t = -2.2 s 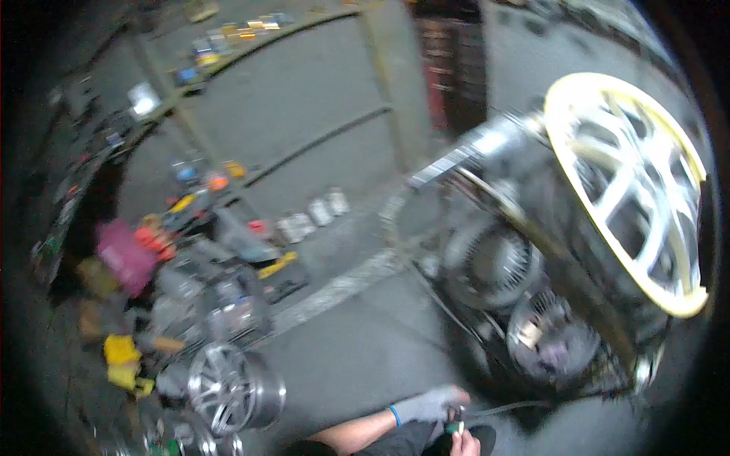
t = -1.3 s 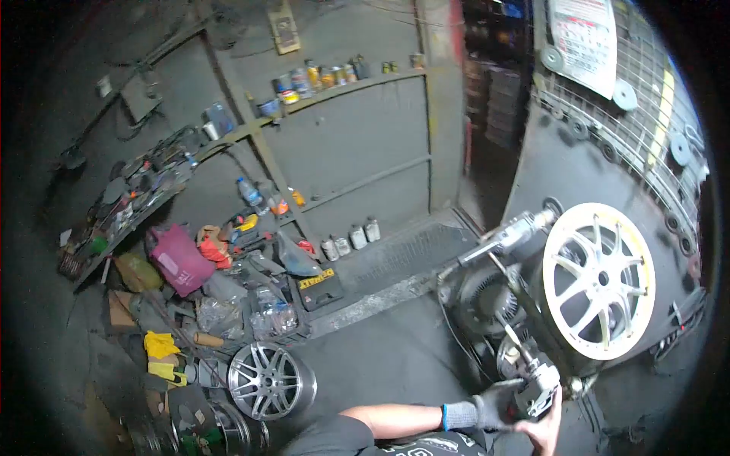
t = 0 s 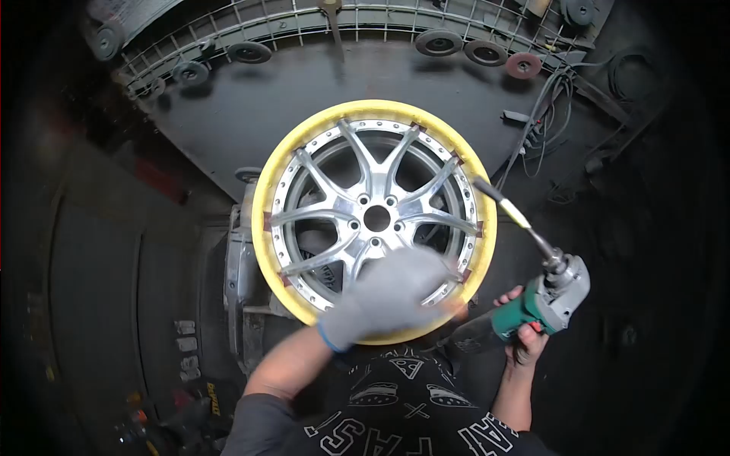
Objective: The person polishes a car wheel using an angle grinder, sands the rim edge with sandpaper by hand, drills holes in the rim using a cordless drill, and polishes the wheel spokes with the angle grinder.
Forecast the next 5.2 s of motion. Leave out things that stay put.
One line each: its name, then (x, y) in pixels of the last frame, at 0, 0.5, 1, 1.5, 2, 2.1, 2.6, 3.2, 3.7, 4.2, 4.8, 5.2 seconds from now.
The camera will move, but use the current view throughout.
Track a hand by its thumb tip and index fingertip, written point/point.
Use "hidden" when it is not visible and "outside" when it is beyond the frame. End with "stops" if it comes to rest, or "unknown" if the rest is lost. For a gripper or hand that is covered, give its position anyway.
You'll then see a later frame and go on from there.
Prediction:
green angle grinder with long sanding bit: (527, 310) (539, 335) (541, 337) (539, 338) (529, 323) (528, 319) (532, 264) (515, 236) (505, 236) (549, 222) (526, 233) (538, 225)
silver alloy wheel with yellow-taped rim: (376, 219) (377, 223) (377, 214) (379, 212) (381, 220) (384, 221) (383, 222) (353, 224) (342, 234) (366, 211) stops
left hand: (447, 303)/(448, 263) (320, 109)/(309, 123) (342, 97)/(325, 108) (327, 97)/(325, 104) (252, 202)/(255, 192) (254, 212)/(257, 201) (249, 217)/(253, 217) (239, 213)/(243, 210) (241, 178)/(243, 183) (498, 257)/(483, 227) (523, 281)/(516, 254) (539, 258)/(529, 246)
right hand: (524, 330)/(526, 287) (545, 346)/(549, 315) (547, 344)/(548, 317) (551, 347)/(548, 317) (542, 332)/(532, 306) (538, 321)/(531, 300) (545, 264)/(533, 250) (528, 236)/(511, 223) (521, 231)/(501, 227) (553, 229)/(541, 214) (524, 248)/(523, 223) (538, 241)/(533, 213)

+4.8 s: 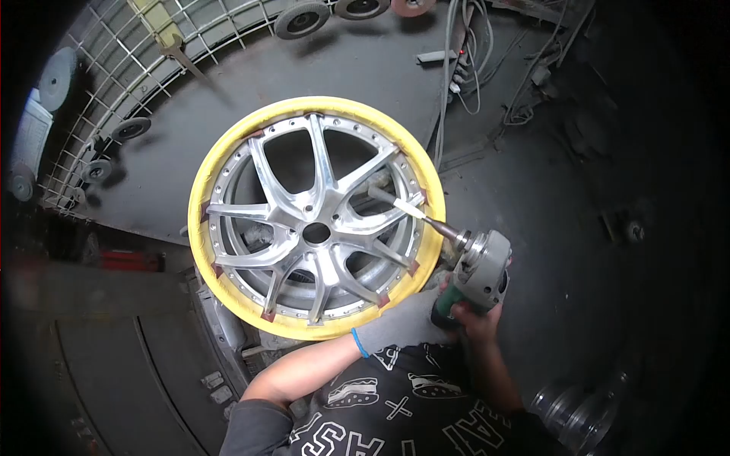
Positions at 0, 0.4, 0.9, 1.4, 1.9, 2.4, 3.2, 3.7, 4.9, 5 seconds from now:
green angle grinder with long sanding bit: (470, 280) (491, 270) (511, 271) (503, 276) (500, 278) (505, 269) (424, 294) (413, 293) (420, 283) (420, 281)
left hand: (451, 335)/(456, 299) (479, 314)/(476, 291) (396, 247)/(412, 212) (378, 249)/(390, 221) (408, 282)/(391, 256) (472, 316)/(470, 281) (400, 310)/(396, 279) (375, 288)/(375, 270) (387, 272)/(388, 256) (387, 275)/(390, 256)
right hand: (452, 309)/(467, 270) (480, 297)/(490, 253) (508, 309)/(500, 260) (499, 314)/(493, 268) (491, 314)/(495, 264) (479, 302)/(493, 263) (435, 319)/(443, 259) (422, 307)/(438, 260) (426, 305)/(443, 253) (427, 303)/(444, 250)

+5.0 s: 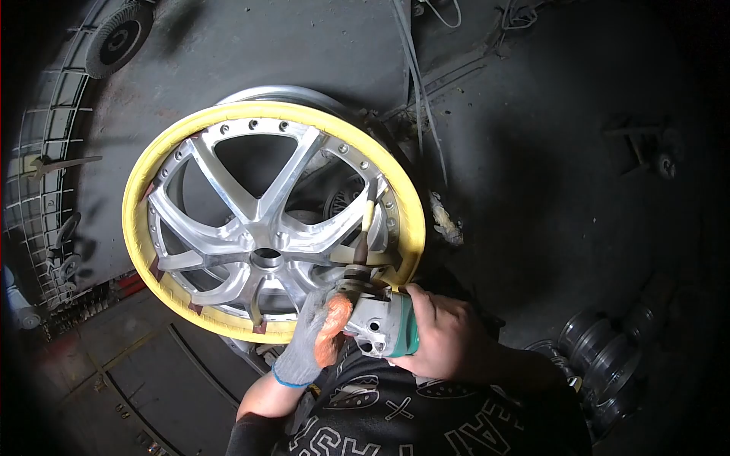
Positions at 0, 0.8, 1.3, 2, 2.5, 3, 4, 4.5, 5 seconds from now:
green angle grinder with long sanding bit: (383, 323) (390, 319) (387, 327) (391, 333) (392, 334) (401, 329) (428, 344) (446, 303) (441, 303)
left hand: (344, 314)/(346, 286) (345, 299)/(349, 277) (332, 307)/(349, 284) (329, 307)/(350, 290) (347, 322)/(353, 295) (342, 310)/(355, 289) (414, 408)/(441, 301) (445, 349)/(454, 311) (452, 339)/(444, 323)
right hand: (392, 352)/(407, 285) (395, 351)/(412, 279) (392, 359)/(411, 286) (397, 364)/(412, 294) (403, 366)/(413, 293) (406, 364)/(419, 292) (448, 389)/(439, 305) (456, 338)/(454, 271) (461, 330)/(455, 268)

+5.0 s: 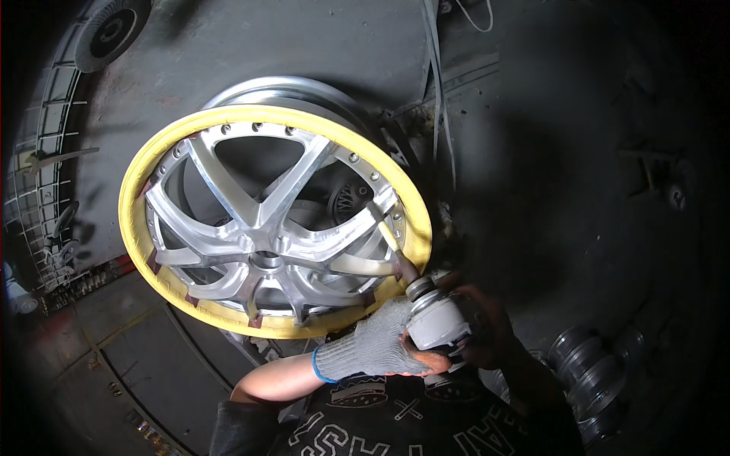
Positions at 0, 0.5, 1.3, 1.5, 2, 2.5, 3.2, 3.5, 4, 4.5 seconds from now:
green angle grinder with long sanding bit: (439, 325) (443, 321) (437, 321) (439, 316) (436, 315) (433, 319) (434, 320) (433, 344) (399, 357) (244, 373)
left hand: (446, 362)/(440, 344) (451, 362)/(452, 324) (438, 366)/(449, 320) (441, 356)/(445, 329) (437, 340)/(442, 326) (433, 350)/(443, 329) (433, 353)/(444, 331) (421, 399)/(438, 346) (389, 410)/(385, 342) (275, 392)/(266, 388)
right hand: (455, 352)/(457, 291) (455, 346)/(454, 290) (451, 350)/(453, 291) (450, 349)/(451, 290) (451, 348)/(452, 286) (446, 354)/(450, 286) (444, 356)/(448, 292) (450, 371)/(444, 310) (401, 427)/(332, 367) (324, 384)/(314, 364)

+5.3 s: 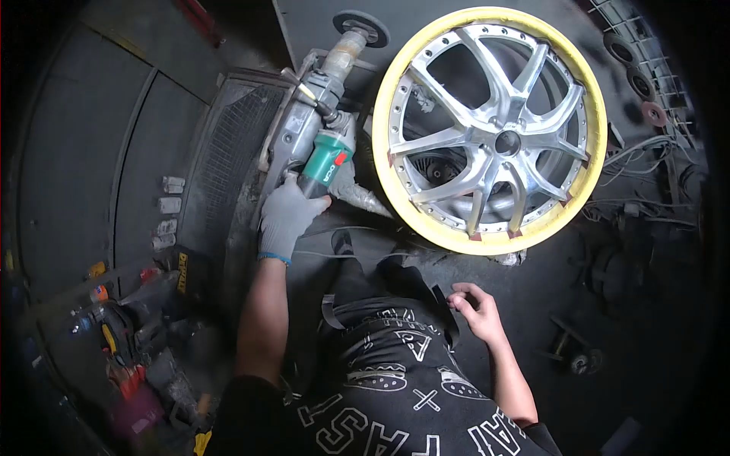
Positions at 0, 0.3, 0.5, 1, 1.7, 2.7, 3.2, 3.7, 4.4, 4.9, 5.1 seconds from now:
green angle grinder with long sanding bit: (327, 155) (325, 161) (332, 169) stops
small reddish-brown sandpaper piece: hidden hidden hidden hidden hidden (585, 235) (584, 217) (582, 209) (580, 198) (577, 199) (574, 200)
left hand: (325, 200)/(297, 185) (316, 204)/(282, 189) (285, 277)/(262, 272) (348, 317)/(337, 311) (329, 317)/(319, 311) (576, 232)/(578, 221) (579, 206)/(572, 189) (576, 201)/(568, 190) (575, 202)/(578, 191) stops
right hand: (455, 299)/(454, 290) (440, 314)/(442, 303) (416, 311)/(411, 306) (337, 201)/(340, 200) (334, 193)/(336, 193) (587, 243)/(588, 239) (584, 223)/(587, 220) (581, 214)/(584, 213) (578, 206)/(584, 203) (578, 210)/(587, 211) (578, 207)/(580, 210)

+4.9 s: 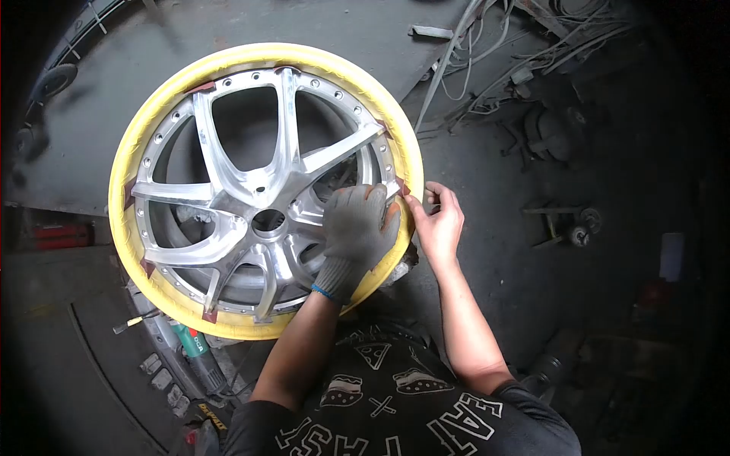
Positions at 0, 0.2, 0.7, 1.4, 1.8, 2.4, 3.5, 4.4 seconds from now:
right hand: (411, 199)/(427, 188) (410, 194)/(420, 190) (405, 198)/(416, 196) (404, 193)/(409, 194) (405, 195)/(412, 197) (405, 195)/(409, 196) (408, 200)/(413, 200) (401, 198)/(414, 193)

